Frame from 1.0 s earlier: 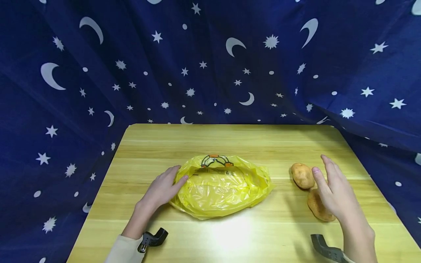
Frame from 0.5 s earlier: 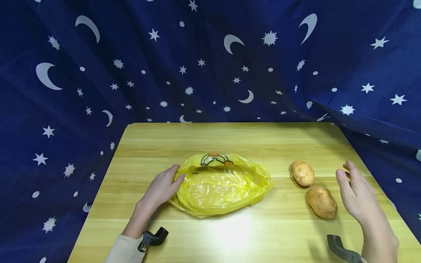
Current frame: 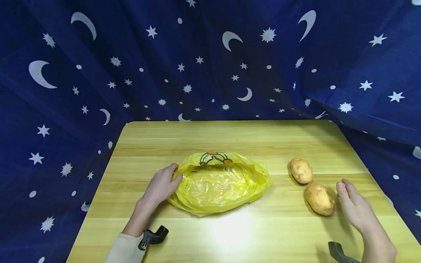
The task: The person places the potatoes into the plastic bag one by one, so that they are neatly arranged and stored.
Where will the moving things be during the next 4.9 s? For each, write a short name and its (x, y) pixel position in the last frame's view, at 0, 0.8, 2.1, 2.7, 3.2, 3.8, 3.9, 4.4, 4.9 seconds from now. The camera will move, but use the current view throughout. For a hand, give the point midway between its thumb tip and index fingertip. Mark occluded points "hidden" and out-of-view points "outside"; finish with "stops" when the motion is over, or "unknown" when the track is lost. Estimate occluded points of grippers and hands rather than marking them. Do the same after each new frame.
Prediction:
larger brown potato: (320, 199) (318, 198) (312, 176) (267, 161) (230, 164) (206, 174) (203, 175) (201, 178) (199, 180)
right hand: (352, 184) (330, 192) (322, 173) (273, 159) (234, 163) (210, 173) (208, 173) (205, 177) (202, 177)

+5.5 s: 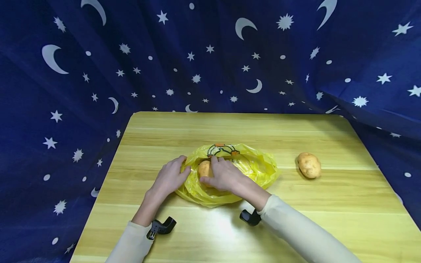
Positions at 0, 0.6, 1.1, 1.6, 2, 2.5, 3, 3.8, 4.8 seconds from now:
smaller light tan potato: (309, 165) (309, 165) (309, 165) (309, 165) (313, 162) (311, 163) (310, 163) (315, 156) (275, 146)
right hand: (211, 168) (222, 160) (258, 150) (308, 152) (320, 156) (319, 156) (317, 158) (323, 150) (274, 141)

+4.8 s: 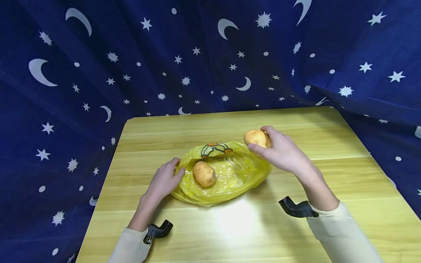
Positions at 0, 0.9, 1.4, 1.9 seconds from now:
smaller light tan potato: (257, 141) (232, 162) (229, 165) (228, 165)
right hand: (261, 137) (236, 161) (233, 164) (233, 164)

